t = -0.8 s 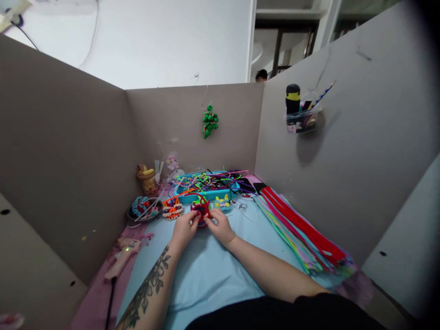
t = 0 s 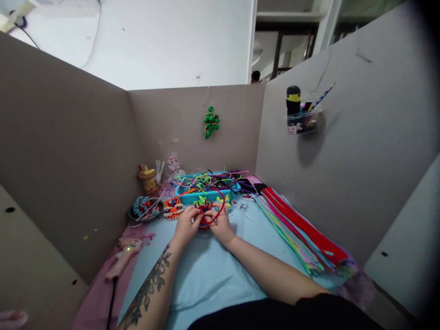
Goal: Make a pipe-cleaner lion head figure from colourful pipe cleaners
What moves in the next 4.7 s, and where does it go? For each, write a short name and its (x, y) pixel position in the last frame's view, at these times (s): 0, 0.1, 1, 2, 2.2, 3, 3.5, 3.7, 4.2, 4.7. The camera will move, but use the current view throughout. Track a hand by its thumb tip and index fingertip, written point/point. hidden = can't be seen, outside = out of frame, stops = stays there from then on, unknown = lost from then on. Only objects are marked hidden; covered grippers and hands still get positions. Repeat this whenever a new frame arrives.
left hand: (202, 214)/(203, 216) (203, 214)/(204, 216) (211, 227)/(212, 227) (204, 219)/(207, 221) (202, 219)/(205, 219) (202, 220)/(204, 224) (203, 221)/(203, 225) (203, 221)/(205, 226) (203, 219)/(206, 222) (203, 218)/(205, 221)
right hand: (208, 217)/(204, 215) (207, 217)/(205, 217) (211, 213)/(210, 216) (209, 218)/(208, 220) (212, 216)/(211, 219) (212, 219)/(211, 219) (209, 222)/(210, 223) (210, 222)/(211, 224) (212, 218)/(211, 218) (209, 217)/(206, 218)

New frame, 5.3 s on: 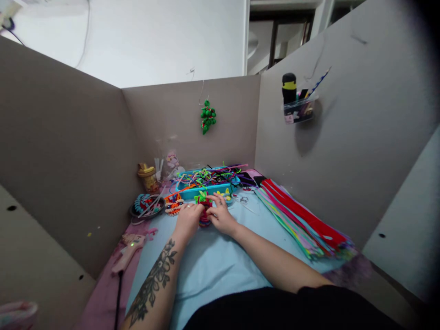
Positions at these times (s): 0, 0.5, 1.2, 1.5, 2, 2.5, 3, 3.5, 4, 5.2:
red multicoloured pipe-cleaner lion head: (206, 214) (209, 209) (205, 214) (200, 220) (201, 220) (201, 221) (199, 221) (197, 220) (198, 220) (200, 218)
left hand: (201, 212)/(203, 215) (208, 213)/(210, 214) (201, 222)/(204, 221) (195, 232)/(198, 227) (198, 227)/(201, 225) (198, 226)/(201, 224) (196, 226)/(199, 222) (199, 227)/(201, 225) (198, 225)/(199, 224) (204, 228)/(205, 230)
right hand: (210, 216)/(206, 218) (213, 209)/(211, 212) (207, 216)/(205, 220) (201, 225)/(198, 227) (203, 222)/(201, 225) (204, 224)/(199, 225) (205, 223)/(201, 223) (206, 222)/(200, 223) (204, 219)/(203, 220) (203, 226)/(199, 228)

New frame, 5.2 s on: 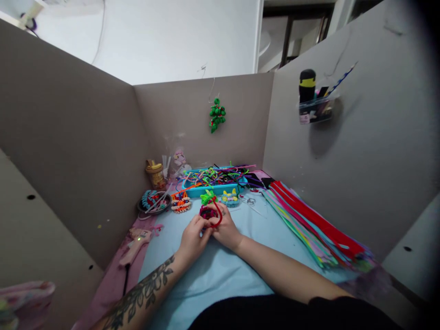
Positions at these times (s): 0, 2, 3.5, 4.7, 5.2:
left hand: (210, 227)/(211, 229) (198, 216)/(195, 218) (202, 223)/(205, 223) (201, 222)/(204, 223) (200, 222)/(202, 220)
right hand: (209, 224)/(205, 226) (211, 222)/(206, 222) (214, 216)/(211, 218) (208, 220)/(206, 222) (210, 221)/(207, 222)

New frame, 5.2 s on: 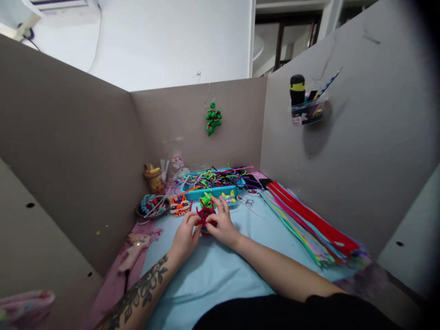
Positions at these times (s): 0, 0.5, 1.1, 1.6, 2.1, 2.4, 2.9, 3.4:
left hand: (199, 225)/(201, 223) (200, 220)/(201, 223) (201, 224)/(203, 223) (204, 227)/(206, 225) (204, 228)/(204, 231) (204, 228)/(203, 234) (204, 228)/(205, 232) (200, 221)/(197, 229)

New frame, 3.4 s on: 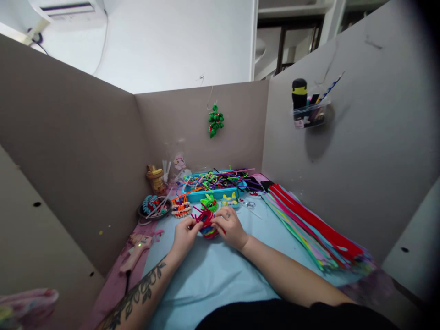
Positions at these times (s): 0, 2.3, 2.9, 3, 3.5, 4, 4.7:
red multicoloured pipe-cleaner lion head: (208, 225) (195, 222) (202, 224) (201, 226) (204, 225) (209, 222) (207, 225)
left hand: (201, 222)/(198, 231) (186, 215)/(187, 222) (197, 224)/(199, 227) (196, 224)/(197, 228) (198, 224)/(199, 226) (210, 229)/(203, 231) (204, 231)/(207, 232)
right hand: (214, 224)/(210, 224) (206, 184)/(206, 187) (212, 225)/(213, 228) (211, 230)/(212, 233) (210, 227)/(206, 224) (209, 227)/(206, 228) (215, 226)/(211, 228)

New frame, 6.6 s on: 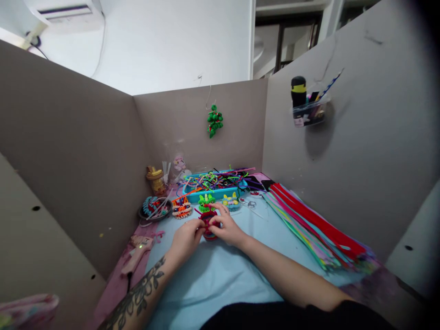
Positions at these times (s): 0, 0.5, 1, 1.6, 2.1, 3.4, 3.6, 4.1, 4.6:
left hand: (202, 229)/(205, 230) (203, 230)/(204, 232) (196, 221)/(201, 217) (205, 230)/(208, 228) (207, 229)/(210, 227) (208, 231)/(211, 232) (204, 228)/(206, 231) (207, 227)/(205, 232) (213, 228)/(203, 228)
right hand: (210, 227)/(209, 229) (209, 238)/(209, 240) (208, 232)/(208, 233) (211, 227)/(209, 229) (214, 225)/(211, 228) (211, 224)/(212, 227) (213, 234)/(209, 237) (211, 240)/(205, 241) (212, 228)/(210, 230)

